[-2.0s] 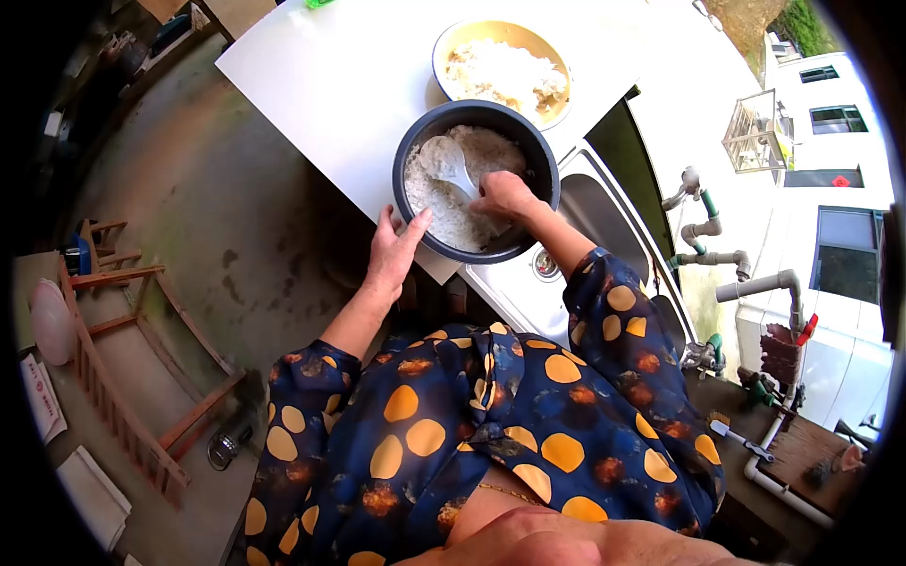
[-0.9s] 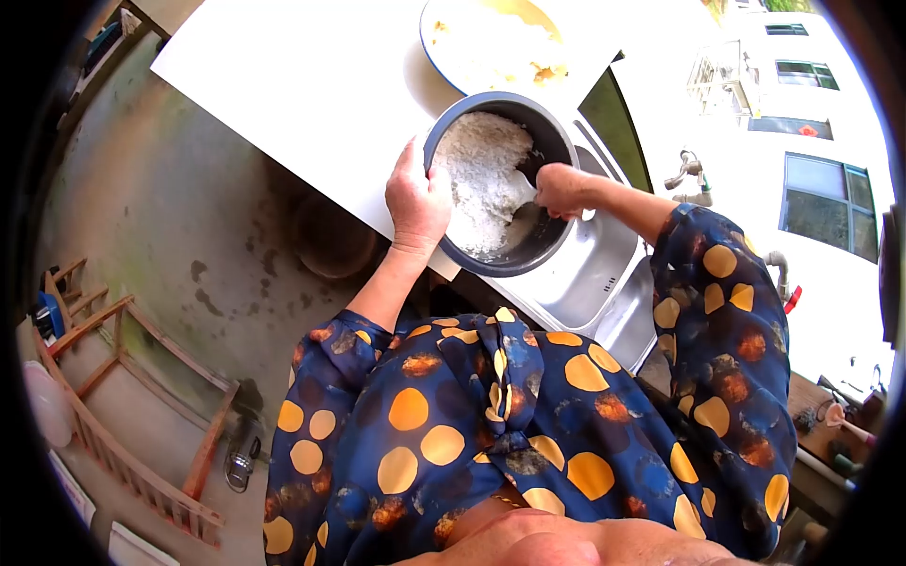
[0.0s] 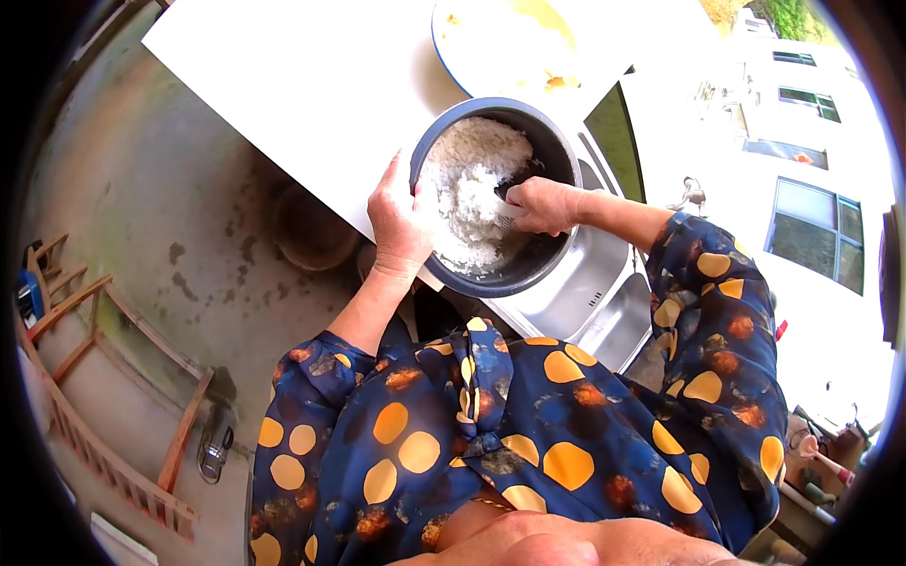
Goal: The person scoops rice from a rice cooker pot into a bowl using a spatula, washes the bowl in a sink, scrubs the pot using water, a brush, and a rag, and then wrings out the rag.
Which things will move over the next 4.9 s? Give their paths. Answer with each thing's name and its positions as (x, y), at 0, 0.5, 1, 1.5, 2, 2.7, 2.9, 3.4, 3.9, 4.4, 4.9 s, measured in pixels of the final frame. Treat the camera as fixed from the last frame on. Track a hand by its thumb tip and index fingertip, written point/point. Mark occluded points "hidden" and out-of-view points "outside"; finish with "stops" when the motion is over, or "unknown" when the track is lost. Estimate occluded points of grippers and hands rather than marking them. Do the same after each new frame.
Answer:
black rice cooker pot: (495, 197) (507, 205) (493, 197) (482, 195) (472, 199) (469, 199) (460, 207) stops
white rice spatula: (507, 209) (487, 227) (513, 236) (507, 225) (470, 219) (495, 211) (502, 207) stops
yellow enamel bowl: (510, 48) (510, 48) (510, 48) (510, 48) (510, 48) (510, 48) (510, 48) (508, 44) (369, 21) (182, 329) (265, 299)
left hand: (420, 182)/(408, 147) (437, 171)/(431, 155) (408, 153)/(402, 142) (392, 160)/(382, 145) (382, 163)/(375, 149) (381, 177)/(373, 161) (343, 161)/(341, 155) (432, 78)/(437, 76) (286, 93)/(289, 78) (201, 377)/(196, 355) (269, 332)/(272, 321)
right hand: (522, 222)/(528, 218) (501, 247)/(503, 246) (527, 242)/(538, 250) (520, 240)/(531, 244) (490, 234)/(491, 235) (547, 217)/(541, 193) (579, 207)/(580, 186) (547, 298)/(536, 295) (544, 307)/(535, 307) (463, 326)/(467, 320) (321, 306)/(334, 279)

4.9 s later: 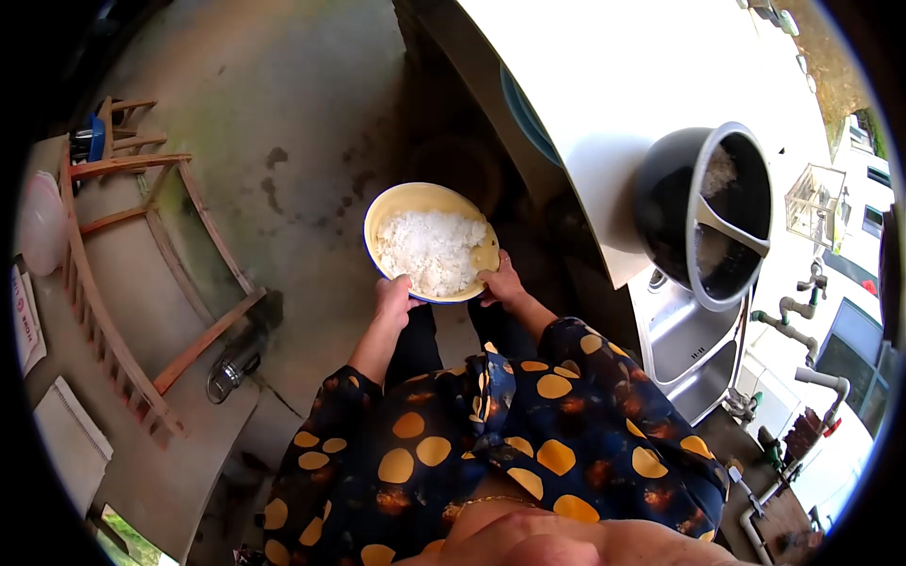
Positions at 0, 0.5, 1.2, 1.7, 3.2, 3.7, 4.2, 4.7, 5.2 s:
yellow enamel bowl: (430, 242) (421, 195) (454, 191) (447, 184) (414, 550) (804, 444) (786, 339) (789, 339) (798, 333)
left hand: (411, 281)/(411, 271) (444, 184)/(417, 163) (484, 223)/(490, 204) (475, 217)/(484, 202) (339, 440)/(358, 402) (725, 420)/(736, 383) (728, 326)/(726, 311) (731, 329)/(730, 321) (736, 324)/(739, 301)
right hand: (479, 274)/(495, 252) (458, 232)/(461, 235) (451, 220)/(441, 225) (504, 196)/(489, 196) (462, 478)/(444, 473) (839, 352)/(836, 347) (828, 313)/(825, 298) (760, 272)/(756, 270) (741, 304)/(735, 302)

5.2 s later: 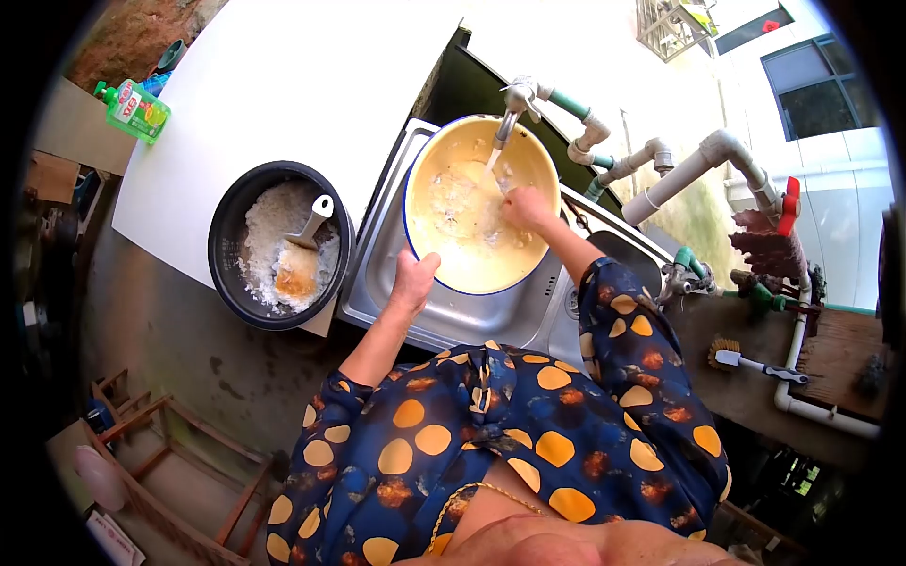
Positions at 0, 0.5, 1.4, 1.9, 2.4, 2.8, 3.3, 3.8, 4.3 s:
yellow enamel bowl: (481, 204) (502, 224) (488, 204) (472, 213) (458, 199) (459, 209) (459, 211) (463, 244) (464, 244)
metal faucet handle: (521, 91) (521, 91) (521, 91) (521, 91) (521, 91) (521, 91) (492, 99) (518, 109) (518, 109)
left hand: (436, 258)/(436, 230) (457, 278)/(462, 260) (434, 254)/(440, 233) (422, 262)/(428, 239) (415, 251)/(419, 226) (418, 262)/(421, 238) (421, 262)/(427, 243) (401, 253)/(400, 236) (522, 274)/(529, 274)
right hand: (508, 206)/(508, 208) (452, 188)/(451, 192) (422, 227)/(422, 223) (456, 234)/(462, 234) (496, 187)/(502, 190) (495, 169)/(498, 163) (467, 152)/(478, 118) (520, 282)/(511, 265) (517, 299)/(513, 276)

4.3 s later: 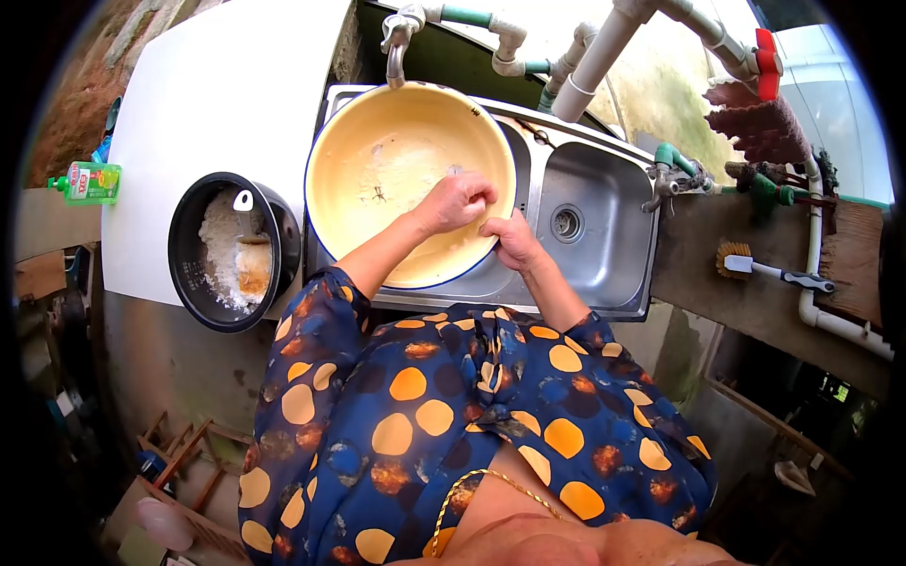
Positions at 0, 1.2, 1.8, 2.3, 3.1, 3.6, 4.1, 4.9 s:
yellow enamel bowl: (411, 185) (428, 170) (424, 170) (411, 186) (407, 185) (406, 190) (406, 199) (397, 187)
left hand: (481, 202)/(489, 199) (419, 265)/(424, 227) (412, 254)/(404, 227) (391, 234)/(387, 234) (453, 254)/(464, 231) (425, 270)/(425, 252) (365, 201)/(373, 193) (356, 208)/(352, 205)
right hand: (483, 230)/(474, 207) (491, 217)/(486, 197) (478, 216)/(477, 195) (470, 231)/(469, 207) (473, 206)/(466, 198) (468, 209)/(463, 201) (460, 225)/(461, 210) (454, 219)/(453, 202)

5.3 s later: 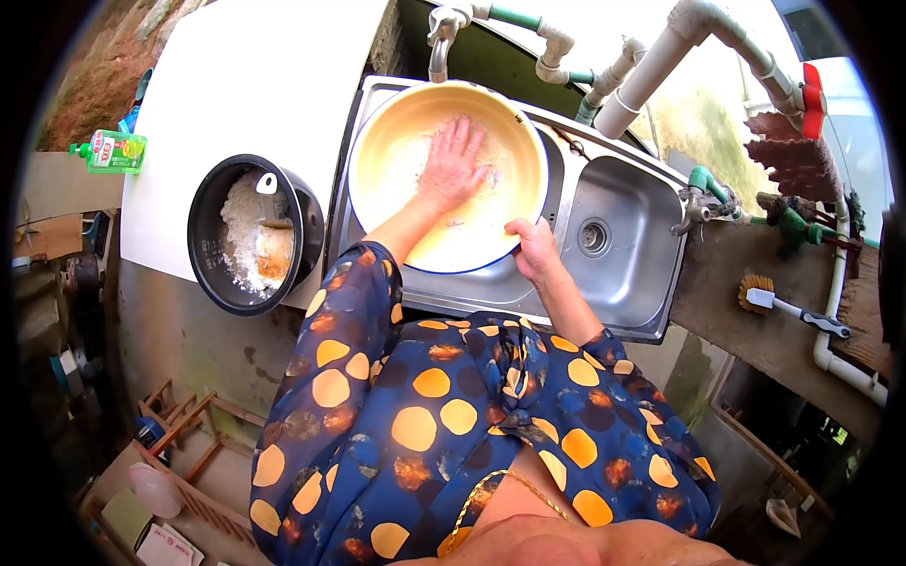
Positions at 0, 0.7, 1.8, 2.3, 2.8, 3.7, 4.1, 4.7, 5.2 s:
yellow enamel bowl: (447, 177) (451, 171) (455, 178) (462, 184) (452, 185) (483, 178) (496, 182) (491, 192) (482, 197)
left hand: (478, 160)/(479, 128) (512, 163)/(512, 126) (519, 191)/(528, 184) (467, 144)/(469, 130) (504, 155)/(506, 134) (537, 251)/(534, 228) (472, 251)/(468, 230) (466, 262)/(467, 262) (466, 274)/(464, 271)
right hand: (506, 226)/(502, 208) (515, 224)/(509, 203) (518, 230)/(512, 211) (522, 234)/(516, 215) (515, 236)/(510, 216) (538, 231)/(535, 209) (548, 231)/(546, 211) stops

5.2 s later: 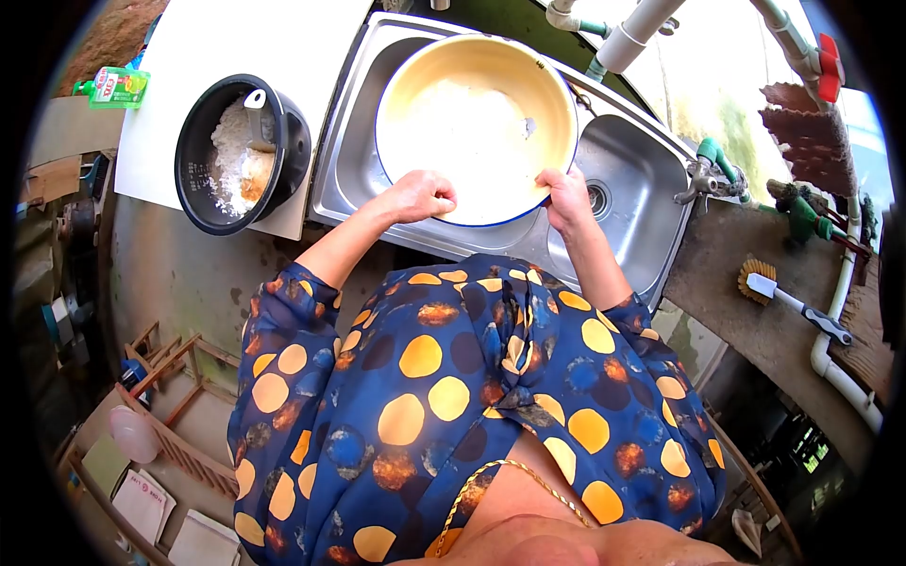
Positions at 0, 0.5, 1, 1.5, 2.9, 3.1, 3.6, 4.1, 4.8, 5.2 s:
white rice spatula: (258, 122) (258, 122) (258, 122) (258, 122) (258, 122) (258, 122) (258, 122) (258, 122) (310, 70) (356, 68)
yellow enamel bowl: (476, 130) (463, 135) (477, 133) (450, 179) (306, 240) (302, 226) (286, 224) (282, 227) (195, 113) (237, 62)
left hand: (451, 209)/(449, 206) (439, 163)/(443, 145) (507, 200)/(507, 167) (427, 223)/(420, 202) (314, 270)/(316, 263) (311, 248)/(313, 244) (297, 244)/(272, 247) (289, 261)/(264, 256) (211, 155)/(215, 143) (243, 105)/(250, 98)
right hand: (537, 177)/(538, 156) (520, 179)/(519, 158) (536, 182)/(534, 164) (512, 229)/(509, 206) (534, 278)/(544, 269) (551, 286)/(560, 280) (552, 296)/(563, 291) (558, 276)/(570, 267) (319, 65)/(307, 50) (382, 53)/(385, 52)

